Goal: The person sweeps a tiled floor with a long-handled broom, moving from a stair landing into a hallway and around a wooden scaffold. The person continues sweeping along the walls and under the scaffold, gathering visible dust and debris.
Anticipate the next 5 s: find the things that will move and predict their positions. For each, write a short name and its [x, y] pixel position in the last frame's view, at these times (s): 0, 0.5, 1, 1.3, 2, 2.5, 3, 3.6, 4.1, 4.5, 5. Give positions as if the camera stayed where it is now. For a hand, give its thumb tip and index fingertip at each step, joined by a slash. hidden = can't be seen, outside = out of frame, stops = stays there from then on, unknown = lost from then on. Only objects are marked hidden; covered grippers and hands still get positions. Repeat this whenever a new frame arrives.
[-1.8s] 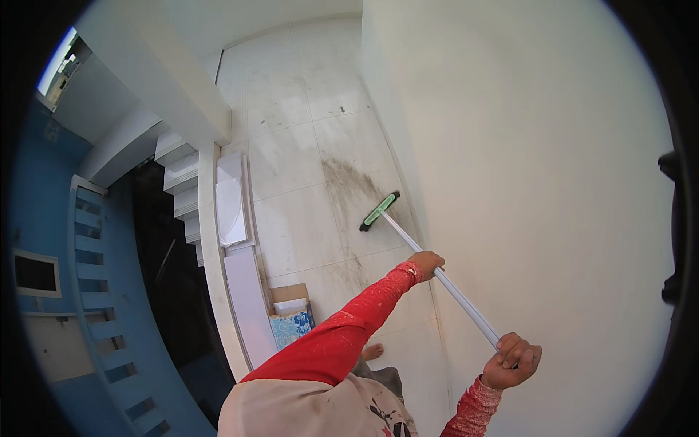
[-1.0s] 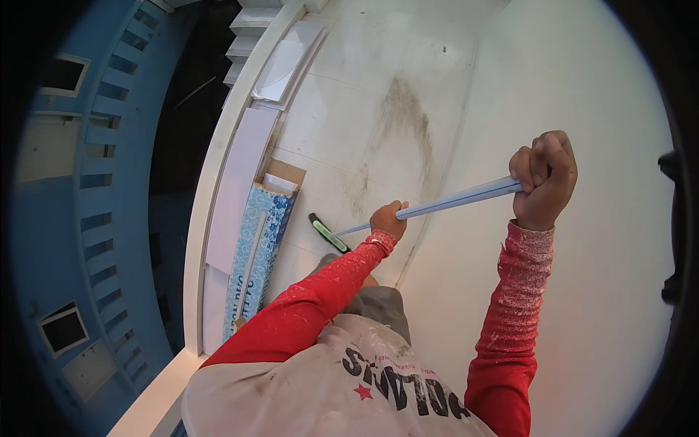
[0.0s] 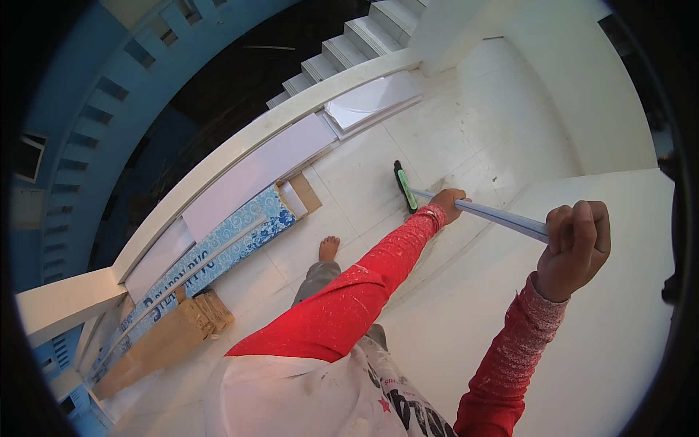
long-handled broom with green head: [459, 203] [431, 163] [434, 126] [472, 96] [478, 63] [472, 106] [485, 146] [457, 248] [461, 265] [440, 313] [528, 235]
left hand: [471, 201]/[459, 205] [440, 176]/[430, 182] [422, 142]/[415, 149] [465, 109]/[458, 114] [488, 90]/[482, 93] [495, 183]/[491, 183] [458, 194]/[457, 189] [405, 267]/[406, 267] [403, 295]/[406, 292] [385, 322]/[385, 327] [491, 242]/[494, 241]
right hand: [589, 215]/[579, 237] [561, 105]/[559, 126] [523, 67]/[526, 79] [560, 55]/[561, 66] [539, 15]/[543, 27] [612, 70]/[603, 83] [551, 236]/[536, 229] [551, 297]/[536, 293] [494, 423]/[485, 404] [526, 315]/[504, 325] [578, 302]/[566, 294]

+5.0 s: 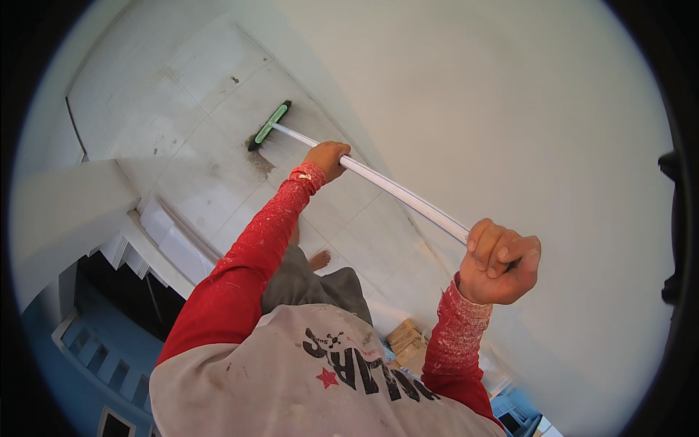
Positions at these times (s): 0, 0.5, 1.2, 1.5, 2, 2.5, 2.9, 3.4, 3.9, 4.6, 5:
long-handled broom with green head: [347, 162] [397, 210] [356, 223] [307, 232] [189, 189] [214, 218] [189, 183] [252, 170] [277, 126] [265, 59] [170, 61]
left hand: [345, 162]/[344, 158] [393, 209]/[390, 202] [398, 235]/[395, 233] [301, 229]/[294, 221] [182, 295]/[186, 296] [220, 311]/[224, 311] [192, 302]/[198, 302] [192, 278]/[193, 285] [341, 169]/[322, 167] [306, 112]/[309, 108] [204, 96]/[201, 92]
right hand: [543, 265]/[510, 266] [554, 293]/[537, 286] [493, 294]/[490, 273] [430, 307]/[429, 286] [279, 232]/[279, 215] [321, 256]/[320, 239] [293, 218]/[300, 212] [343, 230]/[356, 240] [536, 317]/[490, 235] outside outside

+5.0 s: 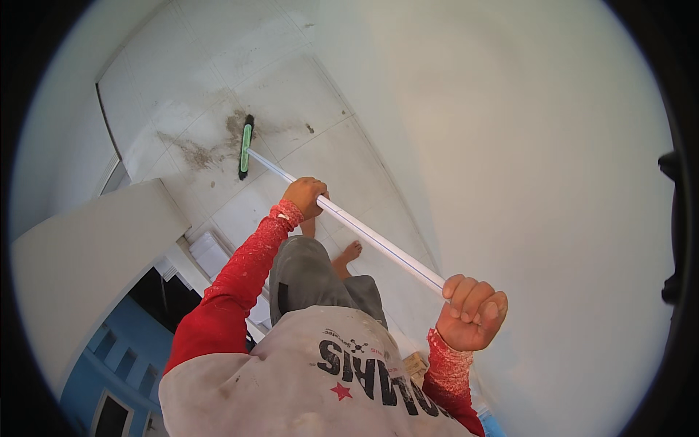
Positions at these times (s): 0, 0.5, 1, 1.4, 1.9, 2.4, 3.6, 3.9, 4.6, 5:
long-handled broom with green head: [323, 202] [409, 216] [223, 119] [258, 158] [196, 75] [173, 110] [87, 104] [133, 75] [37, 199] [30, 240]
left hand: [324, 203]/[321, 198] [418, 226]/[418, 220] [305, 115]/[294, 118] [301, 156]/[298, 153] [234, 91]/[227, 98] [215, 120]/[216, 125] [107, 94]/[110, 93] [176, 72]/[181, 72] [54, 190]/[56, 189] [46, 219]/[49, 218]
right hand: [502, 308]/[485, 319] [540, 270]/[516, 294] [491, 188]/[468, 236] [274, 170]/[298, 205] outside [104, 32]/[125, 21] unknown

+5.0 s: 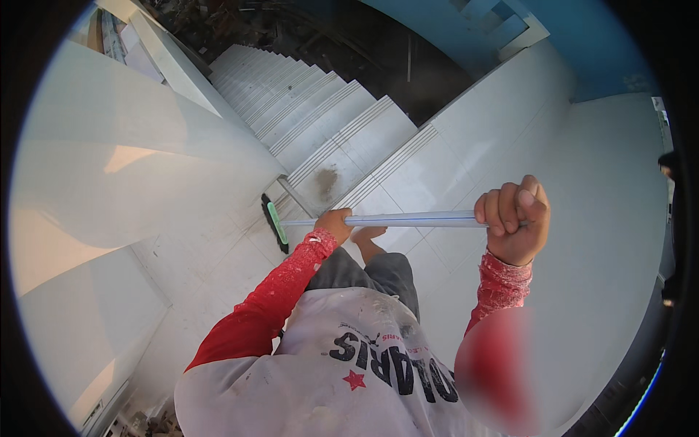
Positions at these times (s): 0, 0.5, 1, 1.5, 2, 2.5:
long-handled broom with green head: [349, 221] [383, 184] [448, 129] [495, 122] [494, 122] [482, 115]
left hand: [352, 223]/[348, 223] [362, 201]/[359, 202] [422, 156]/[416, 156] [477, 142]/[461, 138] [480, 158]/[451, 161] [470, 169]/[463, 183]
right hand: [524, 193]/[526, 216] [466, 154]/[471, 165] [528, 104]/[531, 113] [542, 109]/[540, 106] [525, 131]/[523, 132] [509, 112]/[507, 111]

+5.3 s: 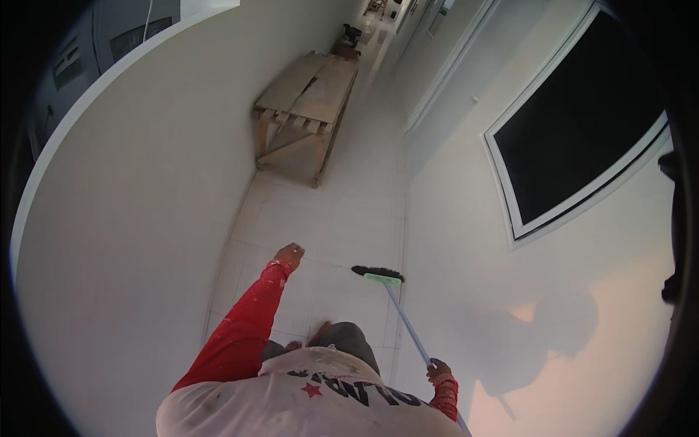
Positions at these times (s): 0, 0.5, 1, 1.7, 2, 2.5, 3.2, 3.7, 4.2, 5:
long-handled broom with green head: [413, 333] [425, 259] [438, 155] [423, 94] [414, 92] [431, 89] [400, 51] [399, 42] [398, 34] [391, 23]
left hand: [299, 255]/[296, 255] [289, 220]/[281, 228] [341, 106]/[336, 113] [352, 93]/[333, 89] [347, 81]/[334, 82] [359, 45]/[357, 47] [365, 39]/[363, 40] [370, 32]/[368, 33] [365, 30]/[362, 32] [365, 20]/[362, 22]
right hand: [427, 372]/[429, 364] [431, 262]/[432, 264] [445, 157]/[448, 161] [426, 94]/[431, 98] [418, 92]/[422, 96] [412, 88]/[412, 90] [403, 53]/[405, 56] [402, 44]/[404, 47] [403, 34]/[404, 36] [392, 24]/[392, 25]

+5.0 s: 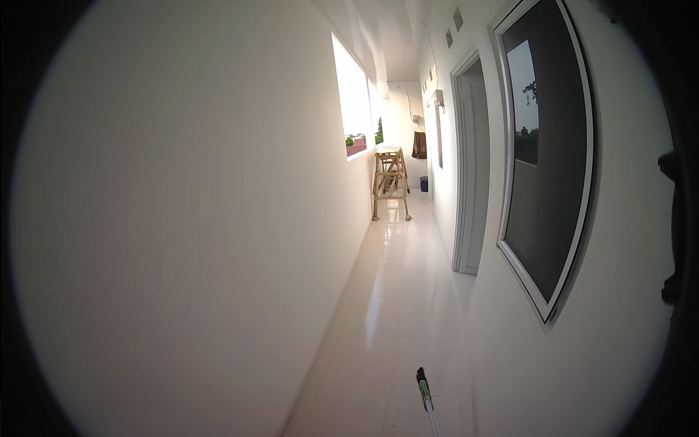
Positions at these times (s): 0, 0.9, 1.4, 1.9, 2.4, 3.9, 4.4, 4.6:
long-handled broom with green head: [433, 421] [421, 265] [423, 242] [424, 227] [426, 213] [426, 185] [422, 177] [420, 174]
left hand: outside [388, 270]/[385, 270] [348, 288]/[342, 292] [402, 208]/[402, 210] [375, 235]/[372, 239] [413, 191]/[412, 193] [412, 185]/[411, 188] [408, 188]/[407, 189]
right hand: [436, 433]/outside [438, 299]/[441, 304] [429, 247]/[433, 250] [428, 239]/[431, 242] [429, 217]/[431, 220] [429, 187]/[431, 188] [424, 179]/[425, 180] [425, 177]/[425, 179]

